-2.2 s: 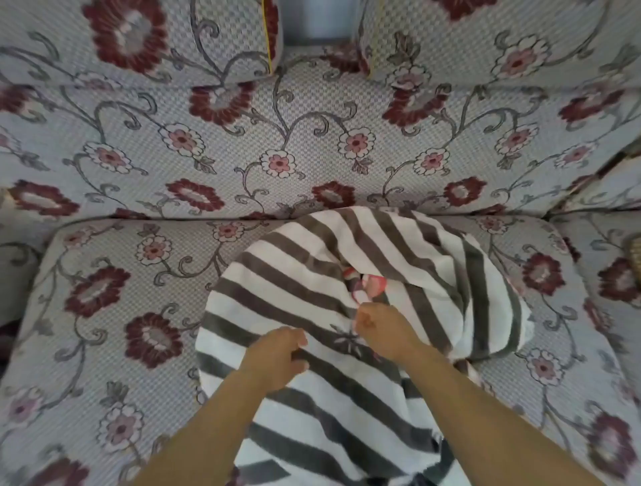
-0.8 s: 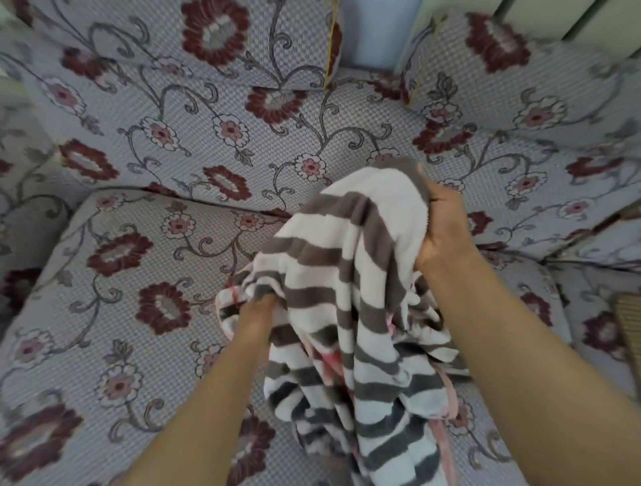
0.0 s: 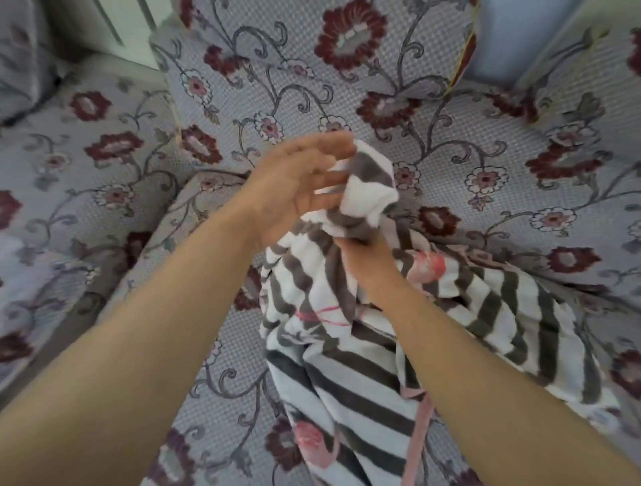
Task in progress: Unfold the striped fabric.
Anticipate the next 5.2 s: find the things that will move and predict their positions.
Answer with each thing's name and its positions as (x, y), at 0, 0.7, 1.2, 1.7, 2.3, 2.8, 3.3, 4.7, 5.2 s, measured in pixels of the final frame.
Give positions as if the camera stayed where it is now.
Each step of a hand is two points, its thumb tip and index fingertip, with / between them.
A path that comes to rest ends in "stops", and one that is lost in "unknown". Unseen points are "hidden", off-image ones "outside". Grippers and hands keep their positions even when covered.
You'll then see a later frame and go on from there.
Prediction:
grey and white striped flamingo blanket: (366, 336) (380, 311) (356, 303) (352, 285) (331, 290) (238, 262) (296, 292) (347, 339) (369, 288)
left hand: (329, 164)/(344, 146) (228, 220)/(240, 225) (260, 131)/(281, 100) (288, 289)/(273, 240) (160, 215)/(168, 240) (2, 176)/(2, 197) (193, 245)/(195, 219) (348, 252)/(347, 243) (482, 285)/(502, 251)
right hand: (330, 226)/(335, 222) (446, 195)/(427, 196) (298, 213)/(313, 157) (322, 116)/(304, 117) (361, 140)/(365, 144) (218, 103)/(223, 88) (309, 230)/(317, 223) (465, 319)/(472, 323) (607, 333)/outside

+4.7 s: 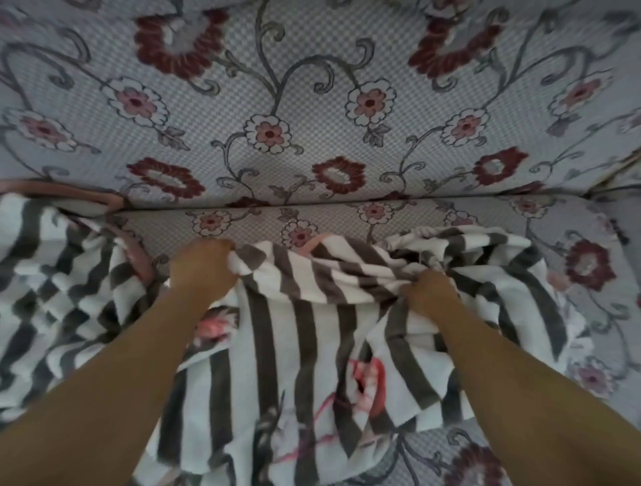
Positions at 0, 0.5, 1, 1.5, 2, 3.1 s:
grey and white striped flamingo blanket: (301, 341) (300, 277) (291, 289) (280, 290) (280, 314) (280, 314)
left hand: (231, 264)/(230, 252) (411, 243)/(420, 191) (331, 361)/(326, 334) (341, 331)/(339, 334) (235, 370)/(244, 355) (44, 381)/(51, 383)
right hand: (408, 285)/(418, 283) (564, 247)/(597, 215) (398, 400)/(383, 327) (375, 348)/(367, 347) (332, 358)/(332, 354) (154, 346)/(150, 344)

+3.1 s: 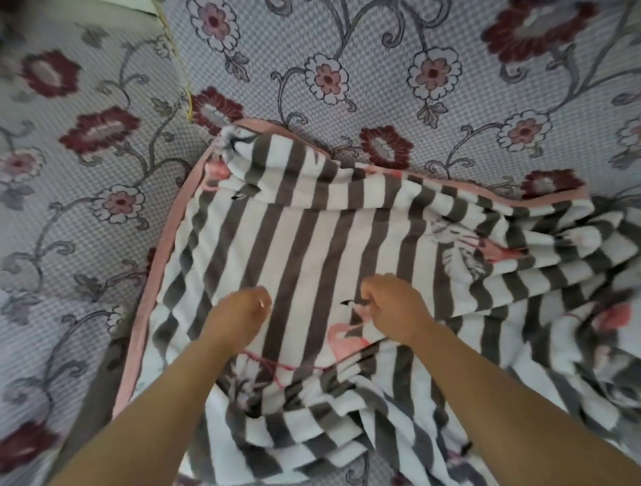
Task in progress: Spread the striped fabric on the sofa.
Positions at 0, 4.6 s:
grey and white striped flamingo blanket: (391, 311) (349, 271)
left hand: (266, 305)/(267, 308) (247, 159)/(232, 141)
right hand: (368, 302)/(363, 300) (419, 190)/(437, 183)

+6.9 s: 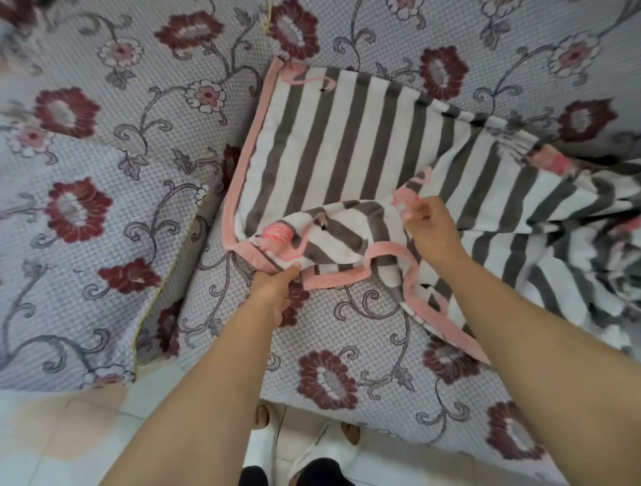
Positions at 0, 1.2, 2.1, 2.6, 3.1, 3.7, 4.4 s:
grey and white striped flamingo blanket: (456, 220) (383, 265) (398, 261) (394, 262) (439, 254) (439, 254) (573, 231)
left hand: (302, 265)/(289, 270) (171, 363)/(158, 347) (216, 290)/(209, 263) (207, 256)/(207, 231) (274, 257)/(287, 226) (519, 323)/(533, 305) outside
right hand: (405, 216)/(411, 208) (280, 461)/(263, 447) (335, 315)/(327, 319) (325, 260)/(328, 232) (381, 288)/(380, 259) (614, 361)/(611, 331) outside

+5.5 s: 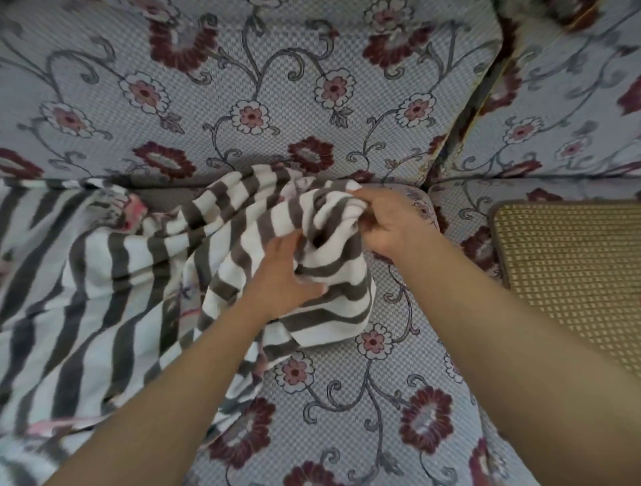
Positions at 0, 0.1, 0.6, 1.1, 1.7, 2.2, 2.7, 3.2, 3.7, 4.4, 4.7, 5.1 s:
grey and white striped flamingo blanket: (170, 296) (167, 294) (100, 308) (81, 322) (323, 316) (290, 313) (213, 290) (206, 297) (212, 327) (224, 327) (238, 329) (238, 328)
left hand: (325, 279)/(306, 234) (322, 252)/(305, 236) (39, 207)/(70, 204) (126, 284)/(163, 271) (503, 416)/(506, 387) (297, 258)/(306, 253) (160, 233)/(162, 211) (128, 237)/(142, 223) (129, 287)/(142, 276) (162, 293)/(187, 252) (152, 307)/(171, 256) (116, 281)/(126, 262)
right hand: (346, 197)/(351, 195) (325, 185)/(328, 181) (277, 273)/(284, 220) (345, 150)/(338, 134) (562, 244)/(540, 234) (382, 234)/(373, 232) (270, 190)/(260, 168) (263, 245)/(257, 225) (271, 262)/(264, 247) (311, 259)/(303, 243) (329, 329)/(302, 278) (349, 287)/(341, 278)

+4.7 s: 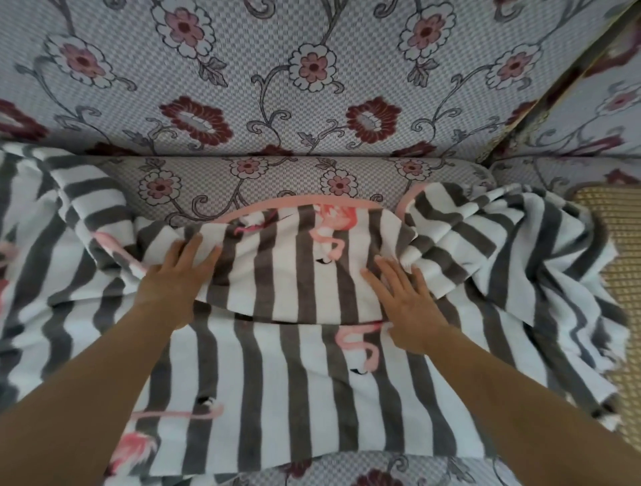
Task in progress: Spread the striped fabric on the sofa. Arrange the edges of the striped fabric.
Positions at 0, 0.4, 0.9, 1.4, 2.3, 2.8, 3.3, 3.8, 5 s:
grey and white striped flamingo blanket: (295, 326) (301, 327) (286, 356) (313, 272) (299, 239) (248, 257) (241, 267) (248, 256) (421, 289)
left hand: (194, 299)/(214, 239) (154, 269)/(164, 246) (103, 201)/(111, 186) (213, 151)/(206, 142) (242, 170)/(226, 155) (283, 274)/(279, 239) (295, 269)/(300, 249) (220, 189)/(215, 166) (506, 259)/(519, 223)
right hand: (395, 326)/(368, 269) (424, 280)/(413, 270) (513, 319)/(510, 309) (461, 161)/(467, 171) (404, 161)/(413, 152) (352, 159)/(361, 155) (359, 154)/(370, 150) (370, 138)/(383, 134) (611, 243)/(618, 226)

